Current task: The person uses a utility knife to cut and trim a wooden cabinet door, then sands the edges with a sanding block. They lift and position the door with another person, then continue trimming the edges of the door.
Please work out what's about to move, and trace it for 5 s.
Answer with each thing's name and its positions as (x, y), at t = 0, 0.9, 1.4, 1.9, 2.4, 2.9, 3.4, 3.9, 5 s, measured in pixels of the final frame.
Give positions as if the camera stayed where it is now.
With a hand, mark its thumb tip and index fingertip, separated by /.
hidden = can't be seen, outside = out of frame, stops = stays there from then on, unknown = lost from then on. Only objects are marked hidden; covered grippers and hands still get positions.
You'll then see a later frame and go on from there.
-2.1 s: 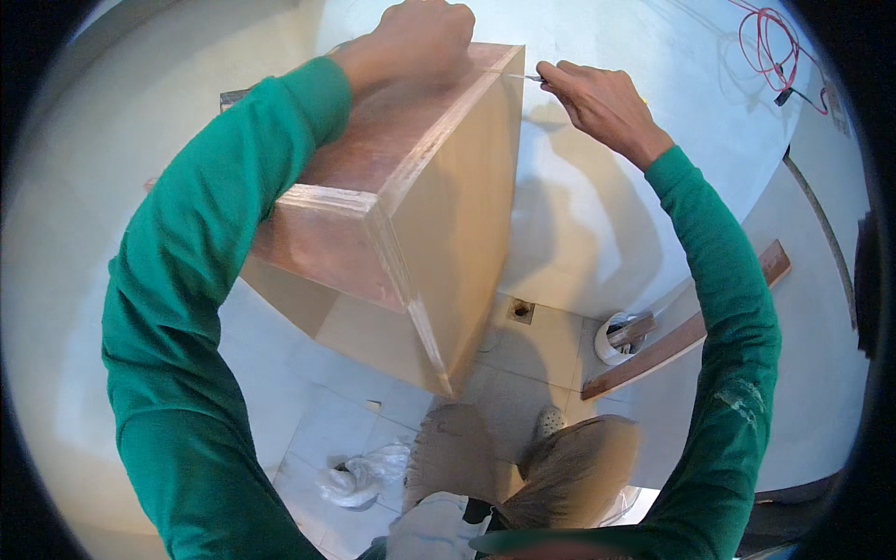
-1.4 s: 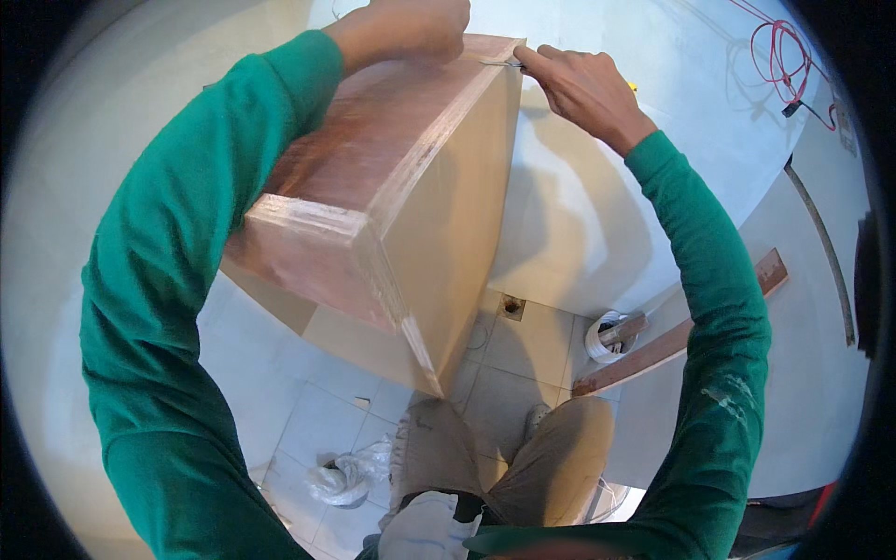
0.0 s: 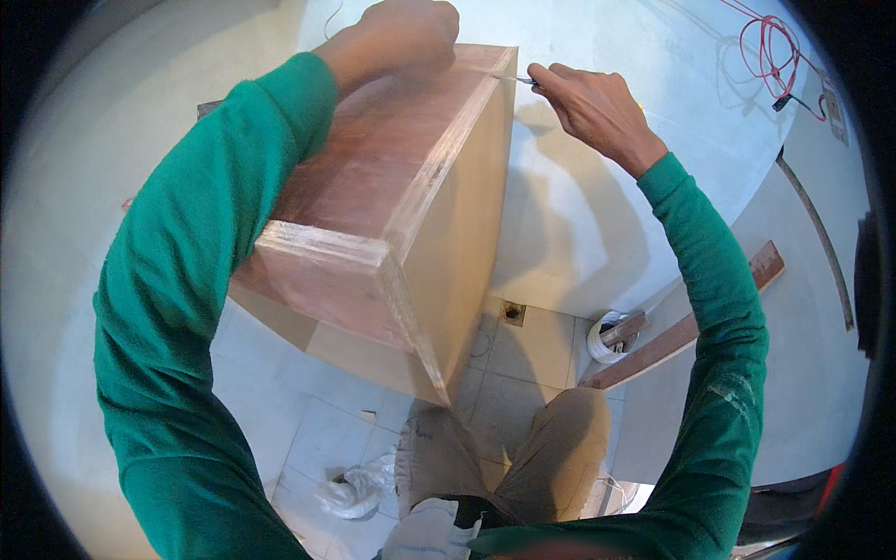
yellow utility knife: (563, 90) (561, 91) (564, 85) (554, 79) (569, 81) (573, 83) (567, 75) (554, 68) (568, 70)
thin strip of laminate trim: (476, 69) (476, 69) (475, 69) (472, 66) (474, 64) (471, 60) (465, 56) (459, 54) (457, 52)
left hand: (419, 54)/(411, 42) (424, 51)/(416, 46) (428, 46)/(422, 39) (420, 49)/(410, 41) (420, 45)/(412, 37) (413, 46)/(404, 38) (401, 41)/(396, 35) (396, 43)/(392, 35) (385, 42)/(379, 43)
right hand: (545, 85)/(537, 74) (543, 88)/(537, 78) (541, 81)/(531, 68) (533, 76)/(522, 63) (544, 76)/(534, 65) (553, 76)/(544, 66) (540, 69)/(532, 57) (536, 65)/(529, 55) (548, 66)/(539, 56)

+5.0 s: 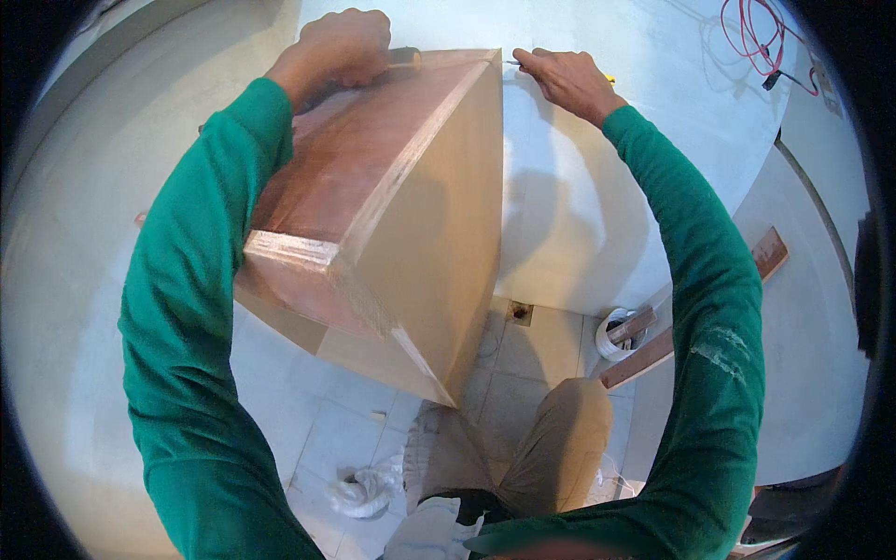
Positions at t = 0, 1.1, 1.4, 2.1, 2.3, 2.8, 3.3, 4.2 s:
thin strip of laminate trim: (437, 62) (434, 59) (435, 56) (433, 50) (427, 48) stops
left hand: (366, 58)/(361, 60) (367, 58)/(364, 61) (367, 55)/(362, 56) (362, 49)/(359, 52) (357, 48)/(354, 52) (352, 45)/(345, 50) stops

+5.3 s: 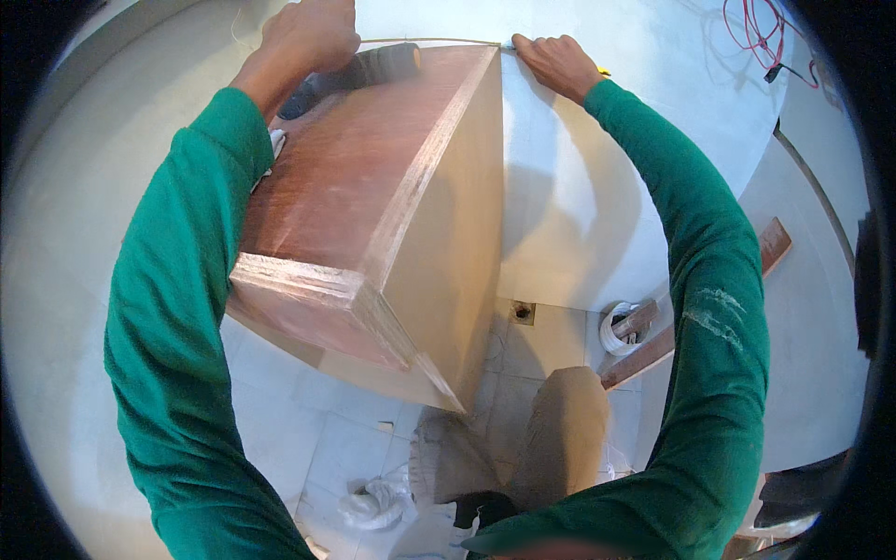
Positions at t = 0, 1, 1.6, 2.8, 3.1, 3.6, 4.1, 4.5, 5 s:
yellow utility knife: (550, 57) (547, 58) (617, 168) (596, 284) (614, 291) (536, 45) (351, 68) (386, 62) (386, 62)
thin strip of laminate trim: (420, 39) (413, 36) (519, 0) hidden hidden hidden hidden hidden hidden
left hand: (339, 35)/(333, 36) (318, 31)/(314, 29) outside (486, 75)/(473, 58) (476, 75)/(485, 61) (477, 181)/(494, 116) (298, 195)/(297, 168) (247, 232)/(248, 202) (350, 184)/(355, 143)
right hand: (529, 53)/(529, 47) (532, 52)/(532, 47) (618, 133)/(613, 146) (593, 267)/(592, 274) (615, 274)/(611, 279) (525, 46)/(531, 38) (343, 71)/(343, 56) (320, 42)/(332, 20) (610, 315)/(616, 284)

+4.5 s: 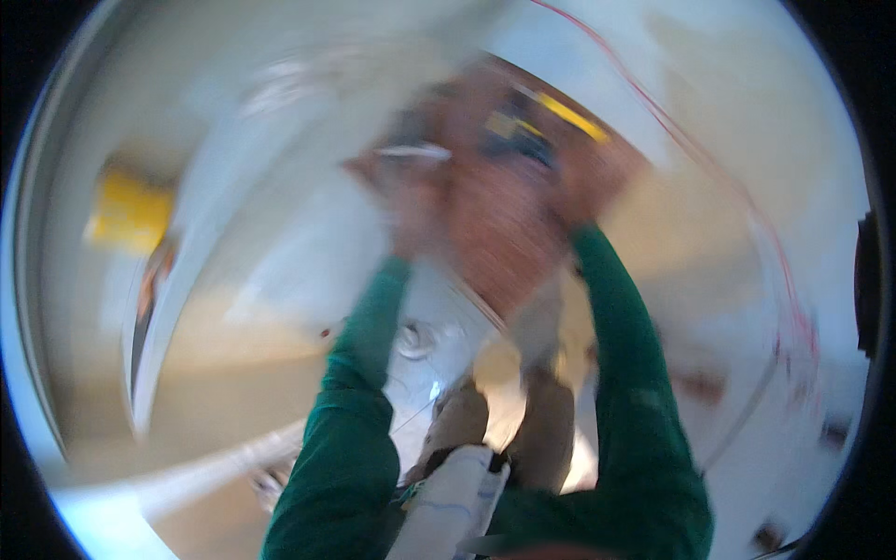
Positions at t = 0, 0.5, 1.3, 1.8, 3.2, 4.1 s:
wooden sanding block: (636, 329) (636, 329) (640, 332) (636, 344) (632, 311) (532, 312)
left hand: (432, 190)/(436, 167) (511, 240)/(522, 211) (457, 321)/(486, 280) (479, 342)/(510, 310) (523, 301)/(544, 275) (554, 216)/(569, 196)
right hand: (530, 164)/(545, 125) (588, 339)/(602, 328) (640, 336)/(647, 331) (643, 346)/(646, 332) (620, 328)/(630, 328) (515, 342)/(561, 323)

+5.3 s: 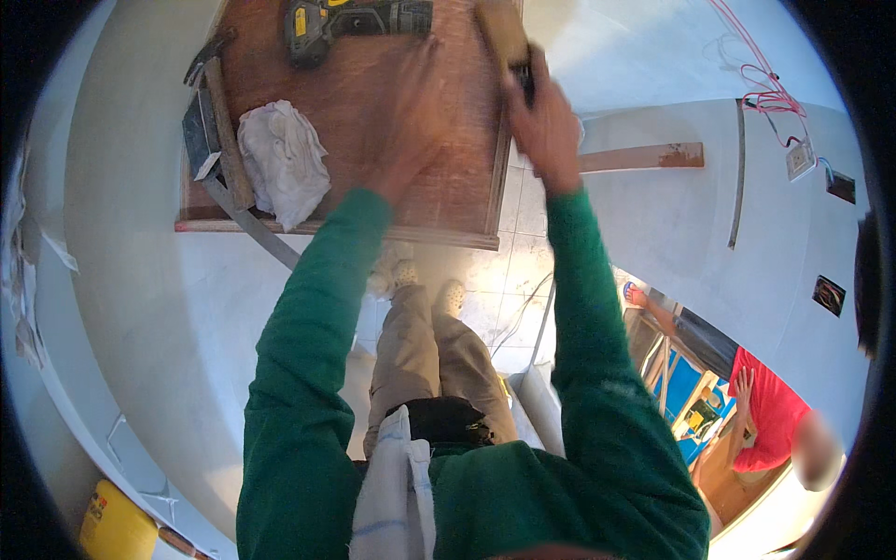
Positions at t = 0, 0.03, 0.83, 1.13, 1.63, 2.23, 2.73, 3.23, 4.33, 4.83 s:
wooden sanding block: (507, 42) (508, 25) (525, 5) (508, 157) (534, 22) (509, 49) outside outside (586, 188) (506, 134)
right hand: (505, 93)/(536, 58) (507, 68)/(537, 39) (512, 16)/outside (513, 183)/(540, 131) (515, 14)/outside (510, 80)/(533, 44) (512, 1)/outside outside (592, 197)/(596, 183) (499, 172)/(538, 120)

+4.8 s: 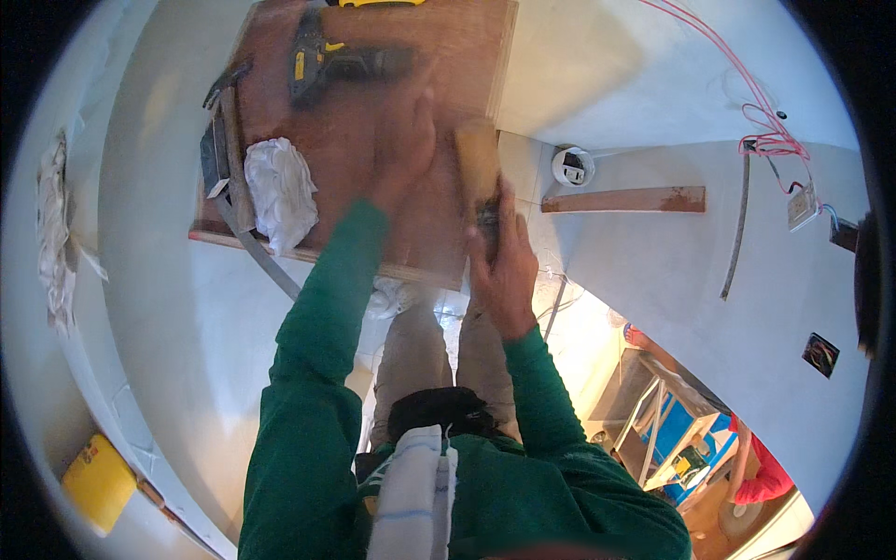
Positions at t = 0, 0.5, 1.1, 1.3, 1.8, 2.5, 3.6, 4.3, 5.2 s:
wooden sanding block: (480, 185) (501, 40) (490, 7) (510, 64) (487, 14) (490, 21) (571, 289) (563, 282) (536, 257)
left hand: (431, 89)/(435, 63) (434, 91)/(439, 66) (431, 94)/(433, 67) (429, 99)/(428, 73) (426, 104)/(428, 77) (432, 102)/(434, 72) (499, 92)/(511, 46) (477, 287)/(472, 244) (452, 290)/(458, 256)
right hand: (471, 221)/(513, 171) (499, 67)/(523, 31) (515, 31)/outside (530, 84)/(528, 43) (512, 44)/(506, 11) (505, 43)/(499, 9) (579, 286)/(567, 287) (572, 280)/(563, 281) (534, 288)/(556, 240)

